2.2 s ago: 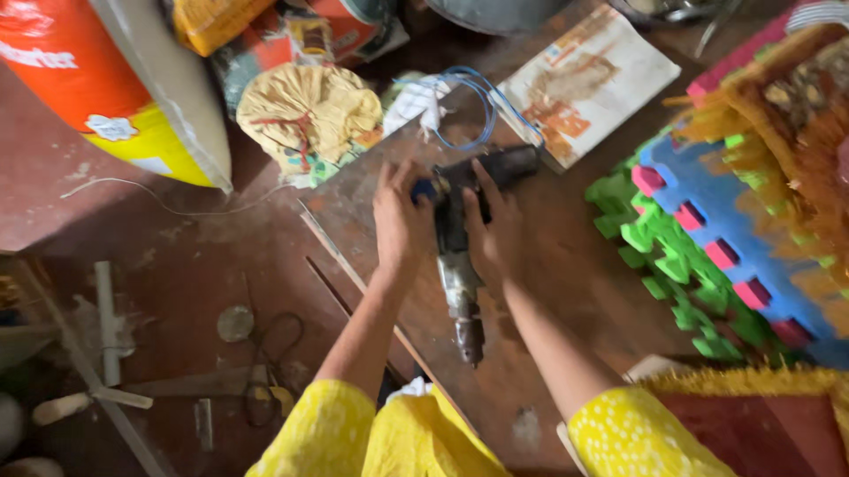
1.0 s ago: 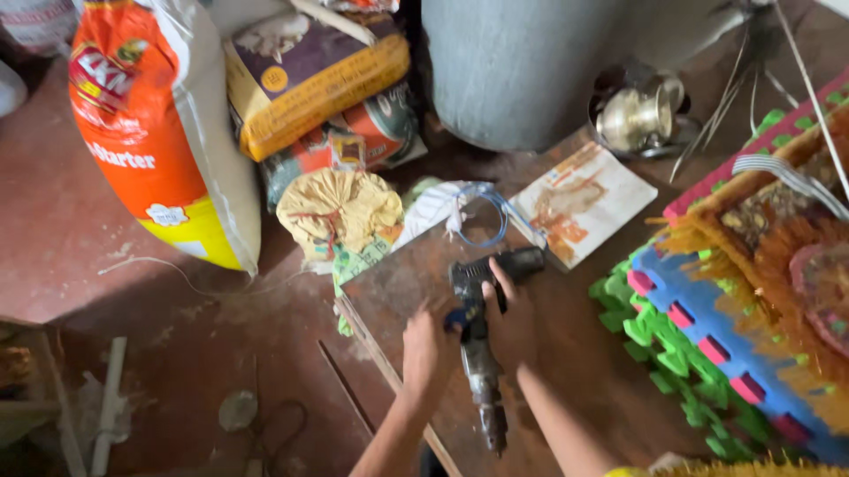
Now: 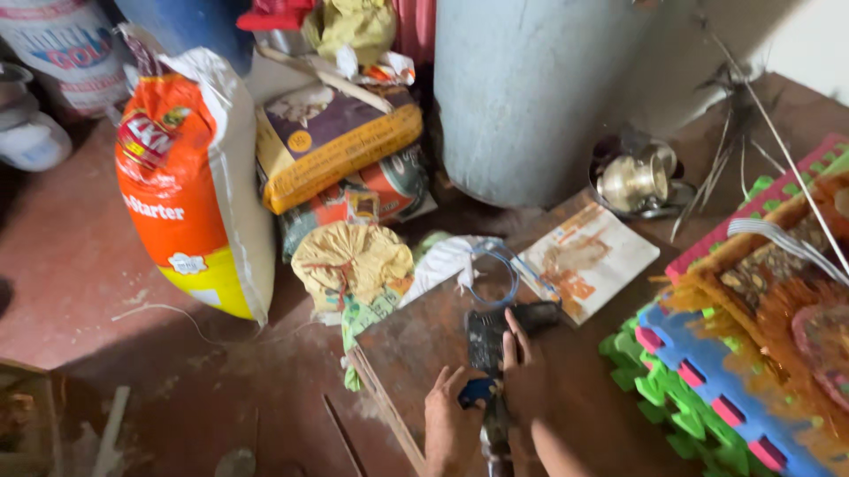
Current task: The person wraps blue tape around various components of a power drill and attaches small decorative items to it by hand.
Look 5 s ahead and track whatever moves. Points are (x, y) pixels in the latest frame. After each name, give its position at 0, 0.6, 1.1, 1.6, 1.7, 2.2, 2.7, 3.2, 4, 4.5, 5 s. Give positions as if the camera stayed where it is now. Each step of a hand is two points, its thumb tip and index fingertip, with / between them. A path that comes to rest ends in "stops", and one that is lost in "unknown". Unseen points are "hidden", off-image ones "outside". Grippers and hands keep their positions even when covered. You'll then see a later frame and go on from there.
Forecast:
black and silver power drill with blue cord: (492, 371) (493, 344) (486, 386) (505, 330) (511, 333) (512, 362) (499, 363) (494, 348) (442, 384) (425, 394) (420, 392)
small blue cloth: (475, 391) (500, 368) (442, 453) (492, 325) (501, 323) (513, 308) (511, 317) (502, 308) (357, 359) (396, 347) (394, 394)
left hand: (478, 401)/(481, 373) (502, 385)/(504, 359) (443, 451)/(438, 427) (514, 352)/(484, 322) (524, 347)/(491, 296) (522, 312)/(502, 291) (512, 304)/(490, 288) (502, 288)/(486, 277) (354, 346)/(351, 343) (395, 335)/(375, 326) (380, 375)/(380, 363)
right hand: (508, 334)/(507, 312) (512, 324)/(501, 302) (463, 383)/(515, 339) (463, 383)/(525, 356) (465, 381)/(525, 355) (465, 380)/(523, 350) (466, 384)/(516, 352) (464, 377)/(510, 334) (445, 357)/(464, 330) (428, 350)/(435, 368) (423, 346)/(434, 367)

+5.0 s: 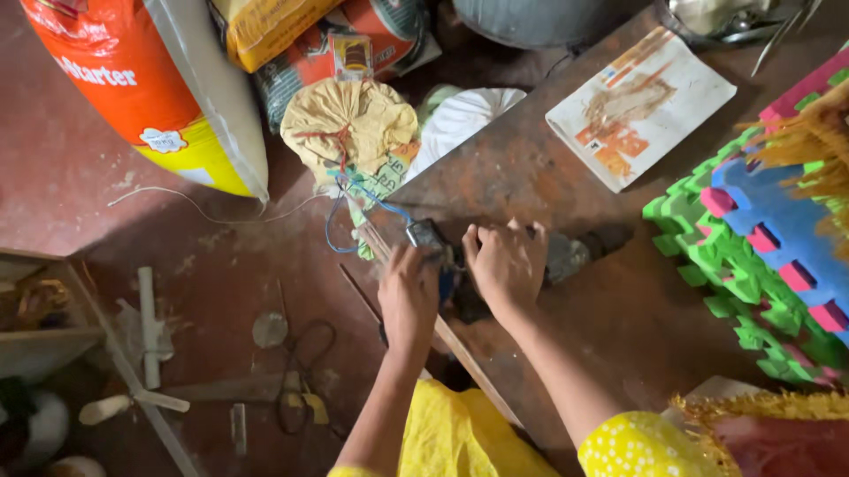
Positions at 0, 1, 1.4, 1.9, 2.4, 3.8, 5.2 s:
black and silver power drill with blue cord: (471, 272) (479, 260) (491, 265) (488, 271) (502, 294) (529, 281) (567, 282)
small blue cloth: (443, 278) (444, 243) (442, 254) (407, 250) (439, 283) hidden (471, 308)
left hand: (425, 260)/(424, 247) (430, 228)/(434, 216) (432, 228)/(430, 217) (418, 251)/(408, 238) (450, 273)/(447, 261) (513, 269)/(520, 255) (471, 305)/(480, 293)
right hand: (472, 224)/(484, 244) (482, 209)/(489, 233) (488, 217)/(492, 241) (487, 231)/(496, 252) (490, 244)/(501, 262) (554, 243)/(564, 228) (542, 282)/(609, 235)

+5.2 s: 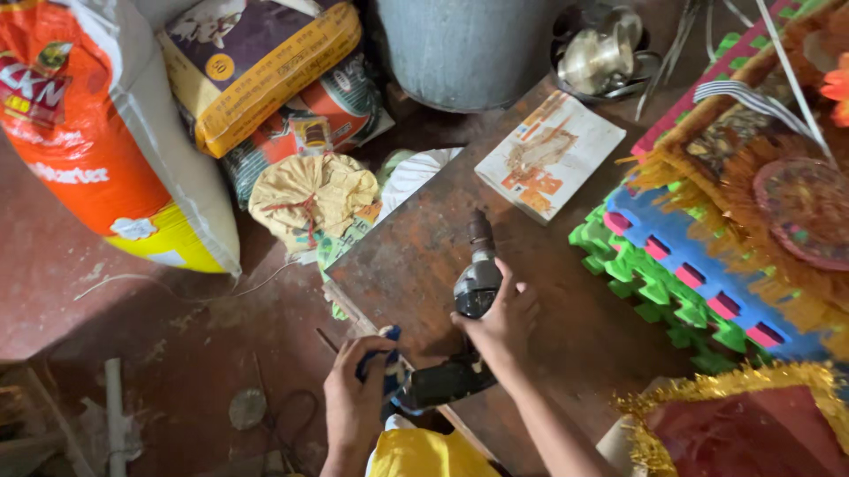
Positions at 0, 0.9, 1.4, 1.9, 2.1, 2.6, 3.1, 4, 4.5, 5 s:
black and silver power drill with blue cord: (475, 311) (507, 288) (513, 272) (515, 264) (522, 273) (516, 269) (502, 285) (437, 331) (426, 327) (441, 311)
small blue cloth: (379, 360) (504, 247) (502, 222) (512, 212) (514, 238) (514, 209) (444, 290) (447, 396) (438, 383) (430, 370)
left hand: (380, 358)/(386, 344) (507, 250)/(510, 238) (501, 225)/(509, 217) (510, 213)/(513, 203) (513, 239)/(513, 228) (497, 220)/(514, 205) (436, 292)/(452, 275) (445, 396)/(428, 364) (441, 400)/(420, 366) (455, 404)/(433, 348)
right hand: (454, 317)/(500, 260) (486, 297)/(512, 253) (489, 282)/(519, 240) (492, 276)/(530, 235) (501, 281)/(526, 239) (496, 278)/(509, 243) (483, 292)/(502, 260) (426, 339)/(434, 316) (420, 338)/(423, 312) (440, 308)/(426, 259)

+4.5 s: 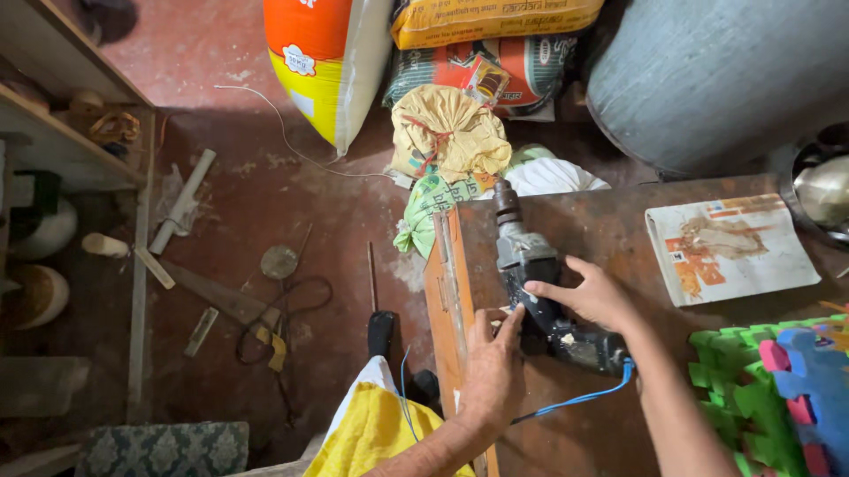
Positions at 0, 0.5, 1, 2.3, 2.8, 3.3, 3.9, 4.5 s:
black and silver power drill with blue cord: (537, 285) (546, 285) (546, 274) (421, 165) (352, 35) outside (209, 24) (166, 107)
small blue cloth: (520, 333) (526, 318) (513, 352) (361, 2) outside outside (94, 15) (99, 183)
left hand: (511, 346)/(520, 307) (521, 360)/(547, 305) (507, 355)/(516, 310) (384, 8)/outside outside (259, 15)/outside (113, 49)/outside (151, 190)/(37, 180)
right hand: (531, 288)/(541, 272) (554, 282)/(572, 238) (517, 270)/(574, 238) (466, 111)/(400, 136) outside outside outside (163, 36)/(128, 73)

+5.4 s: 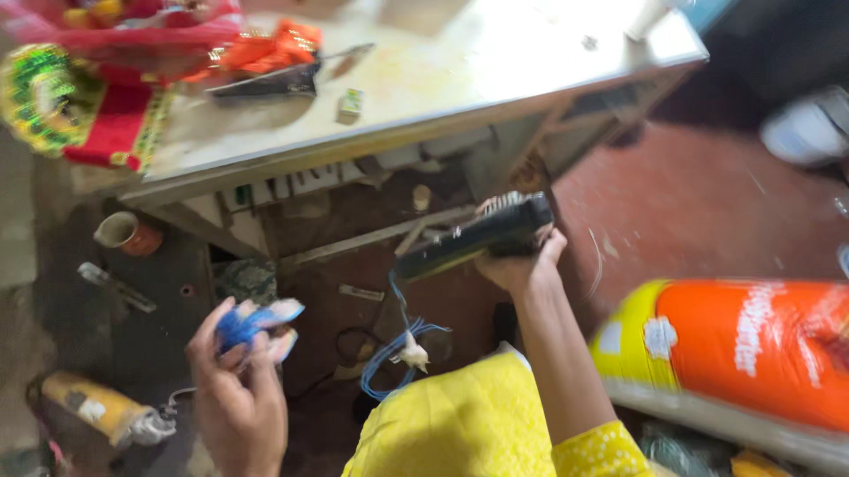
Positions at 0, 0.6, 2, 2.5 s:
black and silver power drill with blue cord: (491, 232) (447, 261) (376, 290) (387, 269)
small blue cloth: (255, 327) (392, 439) hidden hidden
left hand: (267, 339)/(234, 311) (401, 417)/(374, 415) (355, 288)/(342, 279) (377, 265)/(348, 248)
right hand: (543, 213)/(519, 198) (468, 216)/(436, 223) (362, 268)/(365, 285) (378, 246)/(370, 259)

